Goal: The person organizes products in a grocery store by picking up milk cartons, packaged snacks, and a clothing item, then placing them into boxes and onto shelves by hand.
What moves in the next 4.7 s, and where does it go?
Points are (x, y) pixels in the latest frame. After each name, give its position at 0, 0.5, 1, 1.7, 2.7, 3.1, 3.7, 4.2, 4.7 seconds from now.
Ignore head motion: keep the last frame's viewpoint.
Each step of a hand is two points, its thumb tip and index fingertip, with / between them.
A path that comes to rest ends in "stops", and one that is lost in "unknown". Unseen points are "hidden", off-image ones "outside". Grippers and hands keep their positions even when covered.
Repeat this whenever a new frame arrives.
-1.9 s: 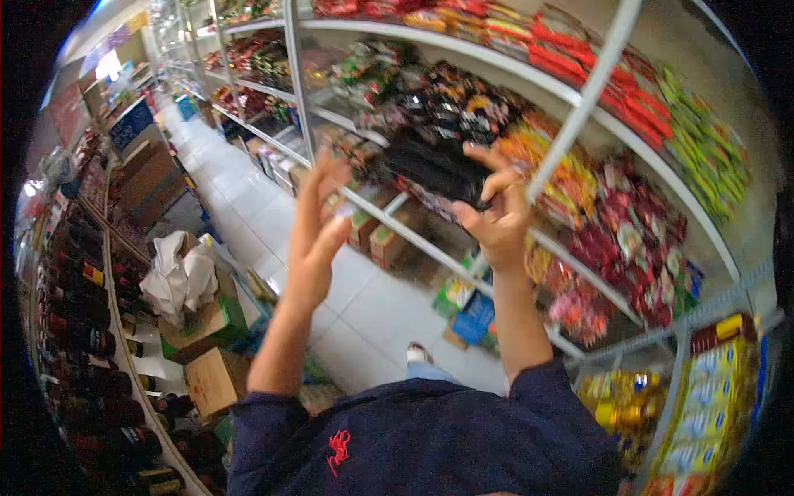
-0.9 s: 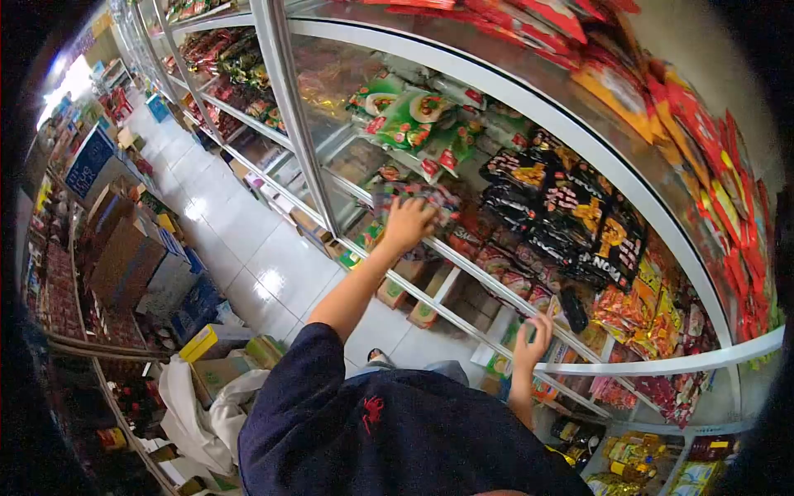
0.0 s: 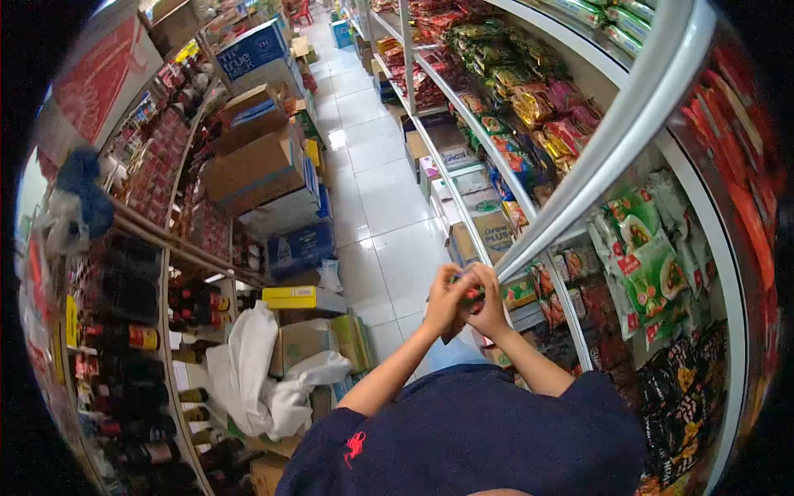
multicolored patterned cloth: (466, 298) (476, 142) (532, 174) (437, 58) (453, 127) (444, 196) (494, 225) (482, 227) (461, 196)
left hand: (467, 280)/(462, 270) (441, 124)/(447, 125) (463, 97)/(461, 82) (435, 85)/(434, 72) (435, 82)/(438, 74) (437, 69)/(450, 77) (433, 184)/(437, 182) (443, 194)/(456, 187) (445, 194)/(455, 186)
right hand: (455, 309)/(475, 268) (468, 149)/(491, 131) (532, 189)/(545, 165) (439, 65)/(438, 53) (454, 137)/(451, 122) (449, 201)/(442, 191) (490, 225)/(499, 219) (483, 233)/(489, 222) (464, 200)/(471, 190)

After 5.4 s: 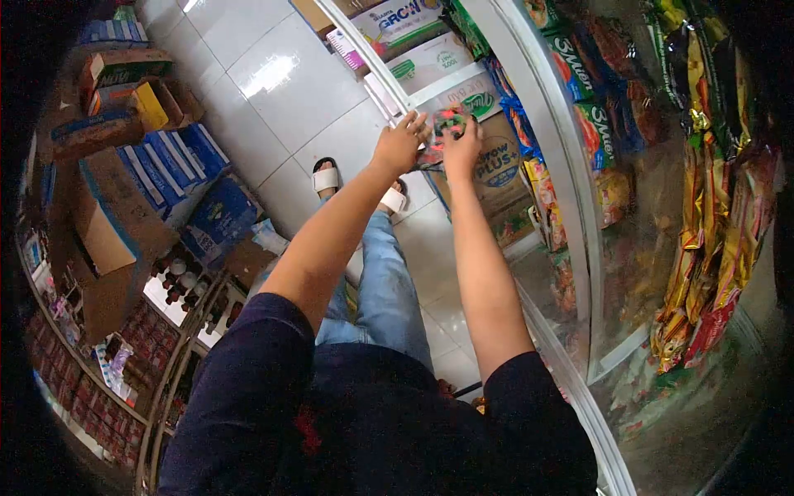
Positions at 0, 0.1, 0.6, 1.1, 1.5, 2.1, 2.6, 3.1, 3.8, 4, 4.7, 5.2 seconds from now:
multicolored patterned cloth: (447, 129) (458, 145) (457, 111) (464, 143) (359, 1) outside outside (399, 14) (407, 104) (428, 118) (507, 232) (345, 127)
left hand: (408, 147)/(430, 126) (409, 151)/(428, 130) (364, 70)/(373, 37) (347, 65)/(365, 38) (322, 22)/outside (315, 7)/outside (311, 13)/outside (317, 22)/(317, 13) (350, 38)/(366, 10) (388, 100)/(417, 84) (396, 128)/(421, 115) (317, 170)/(315, 151)
right hand: (444, 132)/(464, 119) (459, 143)/(473, 135) (448, 105)/(464, 104) (464, 135)/(480, 132) (357, 6)/outside outside outside (380, 23)/(401, 4) (411, 104)/(431, 94) (432, 122)/(450, 115) (510, 233)/(516, 237) (355, 125)/(359, 115)

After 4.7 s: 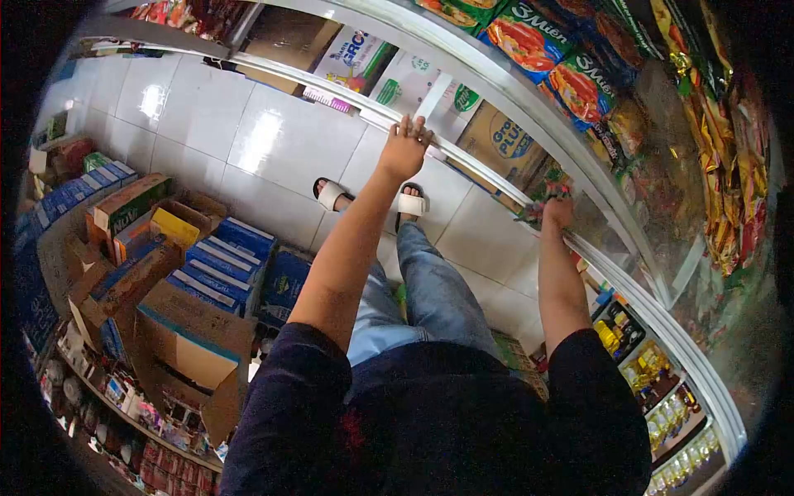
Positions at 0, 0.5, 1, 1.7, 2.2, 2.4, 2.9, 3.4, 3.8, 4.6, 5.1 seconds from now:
multicolored patterned cloth: (550, 195) (370, 173) (130, 283) hidden hidden hidden hidden hidden hidden hidden hidden
left hand: (414, 153)/(430, 130) (365, 222)/(354, 205) (147, 292)/(137, 278) unknown
right hand: (553, 195)/(559, 196) (377, 167)/(375, 155) (134, 284)/(112, 270) unknown

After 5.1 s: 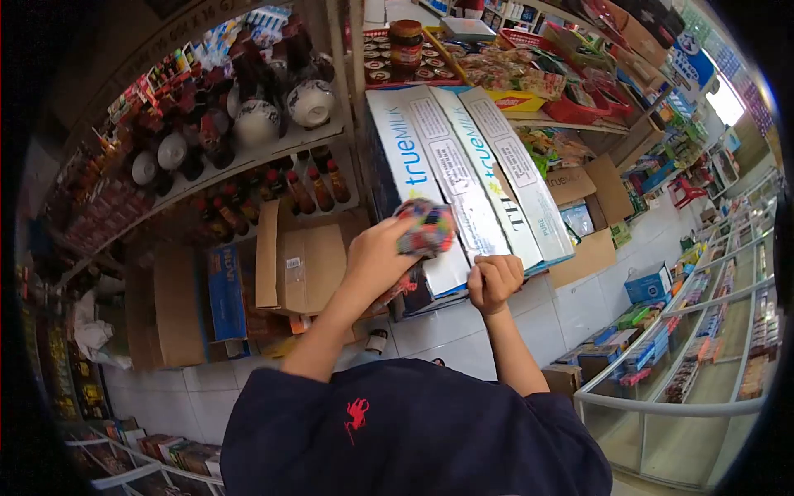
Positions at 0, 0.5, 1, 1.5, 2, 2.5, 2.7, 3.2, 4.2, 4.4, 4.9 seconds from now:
multicolored patterned cloth: (424, 231) (395, 266) (377, 215) (362, 107) (390, 267) (432, 331) (482, 323) (461, 307) (481, 301) (465, 313) (448, 321)
left hand: (420, 251)/(417, 221) (406, 280)/(402, 267) (378, 219)/(378, 202) (366, 113)/(358, 98) (391, 257)/(384, 250) (431, 339)/(421, 324) (462, 358)/(466, 325) (452, 277)/(449, 251) (449, 281)/(445, 263) (448, 279)/(446, 263) (451, 283)/(452, 272)
right hand: (474, 266)/(478, 268) (474, 265)/(477, 265) (472, 267)/(475, 267) (471, 265)/(476, 263) (473, 266)/(476, 262) (427, 362)/(433, 344) (476, 332)/(494, 323) (457, 316)/(458, 308) (477, 304)/(479, 296) (464, 313)/(463, 303) (448, 327)/(444, 319)

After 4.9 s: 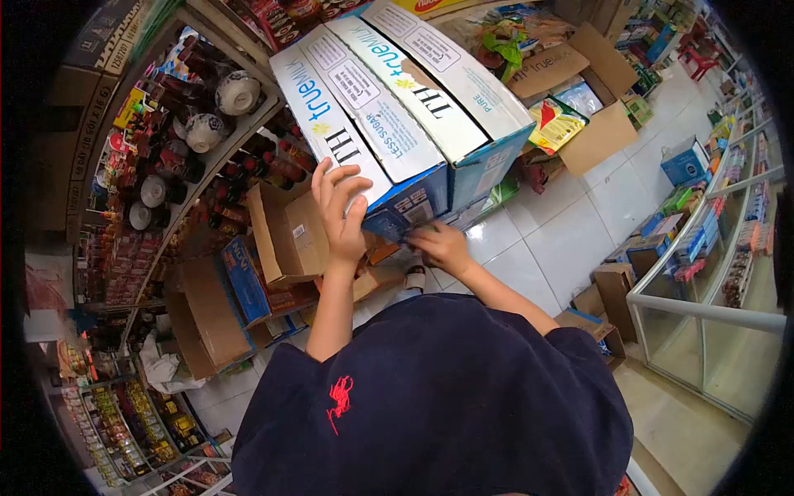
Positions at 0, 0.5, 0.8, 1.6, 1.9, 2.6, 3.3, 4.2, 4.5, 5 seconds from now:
multicolored patterned cloth: (418, 242) (480, 205) (507, 164) (501, 181) (503, 190) (523, 158) (487, 78) (464, 125) (421, 16) (420, 63)
left hand: (363, 202)/(367, 190) (468, 166)/(466, 149) (439, 131)/(318, 0) unknown
right hand: (422, 248)/(412, 242) (485, 201)/(482, 194) (520, 161)/(518, 145) (517, 174)/(517, 163) (515, 180)/(512, 168) (536, 155)/(541, 135) (490, 75)/(488, 65) (454, 109)/(453, 102) (422, 12)/(419, 6) (409, 59)/(408, 53)

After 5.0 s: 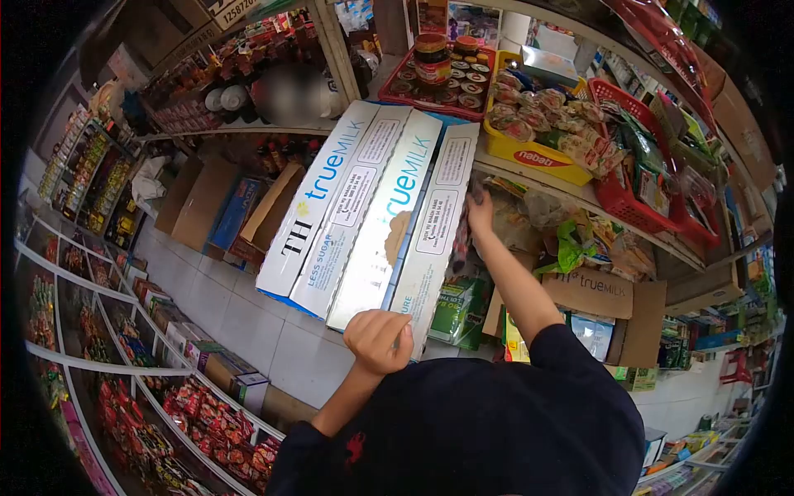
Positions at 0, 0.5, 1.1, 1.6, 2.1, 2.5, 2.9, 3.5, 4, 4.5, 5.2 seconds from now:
multicolored patterned cloth: (473, 205) (459, 239) (410, 242) (454, 115) (464, 114) (459, 127) (465, 119) (457, 117) (443, 149) (430, 296) (406, 342)
left hand: (405, 324)/(407, 317) (418, 311)/(408, 289) (360, 298)/(365, 267) (361, 306)/(364, 275) (356, 326)/(368, 277) (364, 339)/(367, 281) (379, 324)/(379, 289) (382, 325)/(380, 289) (368, 346)/(374, 287) (362, 353)/(372, 286) (394, 368)/(389, 300)
right hand: (467, 194)/(474, 187) (461, 240)/(468, 228) (421, 258)/(420, 235) (451, 120)/(460, 108) (454, 119)/(466, 107) (452, 130)/(462, 122) (467, 125)/(464, 112) (451, 124)/(456, 103) (438, 157)/(442, 144) (404, 316)/(401, 302) (402, 343)/(400, 331)

